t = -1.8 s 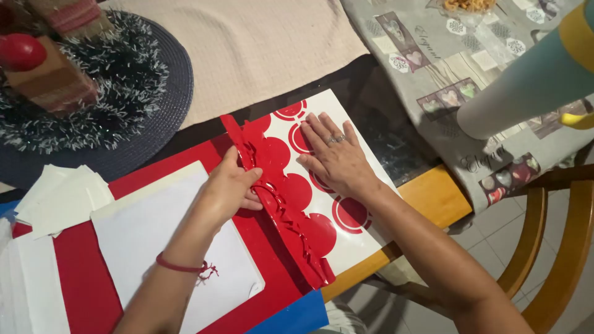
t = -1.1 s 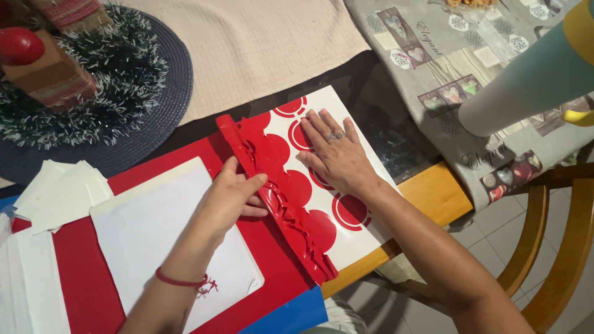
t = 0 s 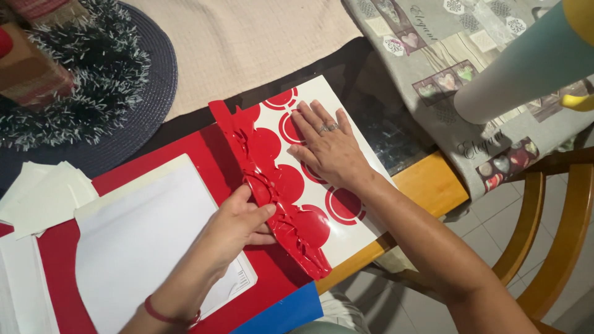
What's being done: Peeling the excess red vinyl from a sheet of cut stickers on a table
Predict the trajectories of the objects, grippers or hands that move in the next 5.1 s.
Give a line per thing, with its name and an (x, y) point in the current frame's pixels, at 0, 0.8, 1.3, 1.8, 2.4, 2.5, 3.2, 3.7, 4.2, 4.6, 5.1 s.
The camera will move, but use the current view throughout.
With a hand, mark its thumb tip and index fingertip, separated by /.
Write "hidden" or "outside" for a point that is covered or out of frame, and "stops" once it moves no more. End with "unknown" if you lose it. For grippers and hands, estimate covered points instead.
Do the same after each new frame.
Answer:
red excess vinyl strip: (271, 193) (259, 202) (253, 204) (249, 205) (245, 207) (245, 208) (250, 201) (253, 203) (256, 204) (249, 206) (242, 213)
left hand: (275, 205)/(279, 189) (254, 213)/(261, 199) (245, 215)/(253, 196) (239, 219)/(248, 200) (234, 222)/(240, 196) (233, 224)/(238, 196) (239, 214)/(246, 200) (242, 212)/(248, 200) (254, 221)/(242, 200) (281, 263)/(239, 217) (260, 275)/(220, 228)
right hand: (290, 148)/(293, 113) (290, 148)/(292, 113) (290, 147)/(293, 113) (291, 147)/(294, 113) (291, 147)/(293, 113) (291, 147)/(293, 113) (283, 134)/(275, 104) (225, 80)/(193, 97) (210, 118)/(204, 124) (198, 121)/(192, 126) (187, 125)/(180, 128)

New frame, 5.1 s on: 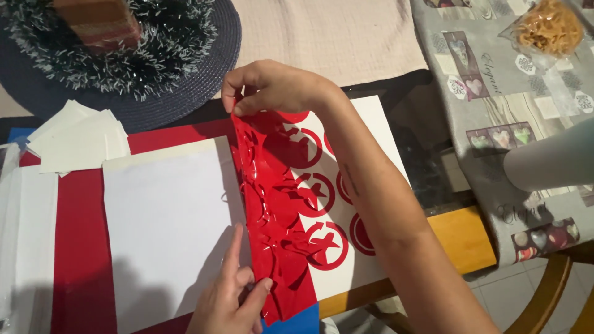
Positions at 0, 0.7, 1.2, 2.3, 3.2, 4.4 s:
red excess vinyl strip: (265, 213) (263, 215) (263, 213) (268, 199) (269, 202) (265, 206)
left hand: (266, 282)/(238, 221) (255, 285)/(232, 225) (252, 286)/(237, 236) (309, 261)/(313, 260) (273, 254)/(292, 247) (262, 250)/(253, 251)
right hand: (238, 110)/(231, 111) (228, 109)/(223, 114) (226, 108)/(221, 113) (230, 101)/(226, 103) stops

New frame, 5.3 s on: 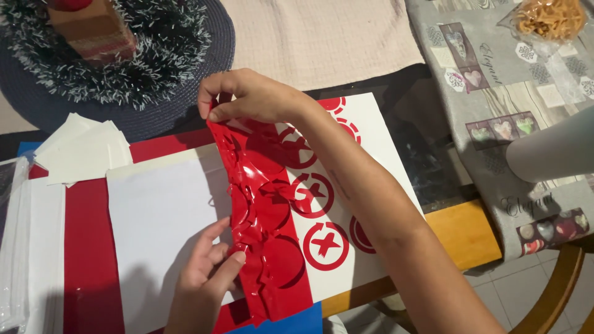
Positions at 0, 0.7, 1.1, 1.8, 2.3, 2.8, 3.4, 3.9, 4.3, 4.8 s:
left hand: (239, 255)/(234, 222) (250, 232)/(264, 244) (245, 231)/(263, 230) (240, 232)/(262, 234) (242, 232)/(257, 243) (254, 228)/(270, 240) (253, 228)/(268, 236) (253, 228)/(272, 239) (250, 229)/(273, 226) (250, 230)/(271, 224)
right hand: (214, 114)/(209, 118) (212, 115)/(208, 118) (209, 118)/(203, 119) (251, 92)/(234, 86) (275, 151)/(314, 134) (281, 139)/(317, 132) (294, 138)/(303, 142) (268, 128)/(289, 130) (259, 121)/(281, 125) (286, 124)/(300, 119)

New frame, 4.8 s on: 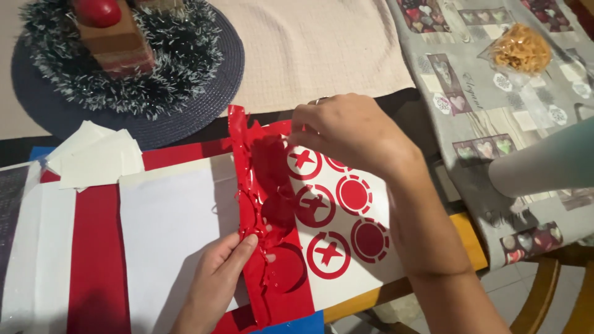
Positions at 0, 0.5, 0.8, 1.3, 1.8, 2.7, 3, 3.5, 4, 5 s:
left hand: (254, 237)/(273, 232) (254, 240)/(273, 229) (256, 242)/(276, 241) (255, 239)/(273, 235) (254, 240)/(273, 238) (257, 236)/(275, 247) (256, 233)/(275, 243) (260, 236)/(264, 211) (262, 238)/(255, 209) (263, 240)/(243, 176)
right hand: (292, 137)/(305, 133) (336, 163)/(335, 161) (328, 211)/(319, 199) (326, 217)/(312, 215) (337, 212)/(307, 209) (314, 210)/(309, 208) (314, 205)/(314, 208) (286, 183)/(296, 192) (268, 187)/(274, 194) (311, 104)/(306, 100)

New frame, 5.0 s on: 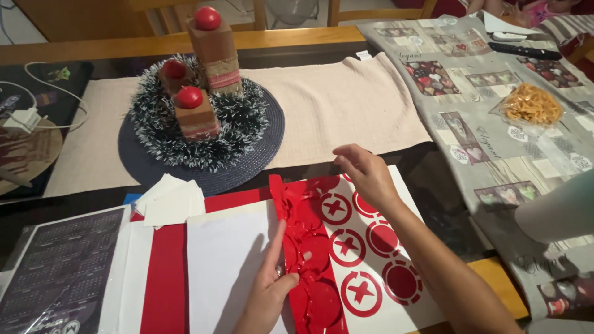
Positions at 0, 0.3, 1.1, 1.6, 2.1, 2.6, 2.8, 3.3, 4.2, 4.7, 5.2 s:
left hand: (298, 276)/(282, 218) (294, 270)/(290, 223) (294, 273)/(282, 229) (293, 270)/(281, 229) (291, 271)/(280, 227) (292, 270)/(280, 227) (292, 270)/(281, 227) (292, 271)/(280, 227) (295, 273)/(288, 227) (293, 269)/(286, 225) (290, 266)/(280, 225)
right hand: (339, 158)/(334, 154) (349, 177)/(344, 165) (331, 182)/(328, 175) (331, 178)/(330, 178) (331, 179)/(332, 180) (332, 181)/(334, 178) (331, 182)/(335, 181) (330, 178)/(334, 177) (291, 184)/(291, 180) (313, 161)/(308, 157) (323, 225)/(323, 187)

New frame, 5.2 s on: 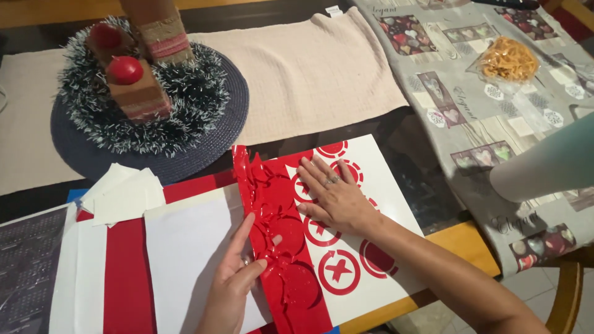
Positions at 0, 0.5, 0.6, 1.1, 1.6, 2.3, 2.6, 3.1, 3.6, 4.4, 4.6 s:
red excess vinyl strip: (272, 238) (265, 241) (263, 242) (257, 244) (251, 245) (241, 246) (237, 245) (232, 246) (236, 245) (239, 249) (243, 248)
left hand: (265, 257)/(252, 213) (259, 260)/(244, 216) (256, 262)/(242, 218) (250, 262)/(237, 220) (241, 262)/(231, 221) (229, 266)/(221, 221) (227, 267)/(219, 219) (221, 273)/(213, 216) (227, 271)/(224, 210) (246, 277)/(206, 213) (243, 268)/(205, 217)
right hand: (299, 207)/(297, 167) (299, 206)/(298, 167) (298, 207)/(297, 167) (298, 207)/(298, 166) (298, 207)/(298, 166) (300, 208)/(298, 166) (300, 207)/(298, 166) (306, 200)/(301, 166) (265, 165)/(233, 132) (226, 179)/(228, 177) (228, 170)/(223, 166)

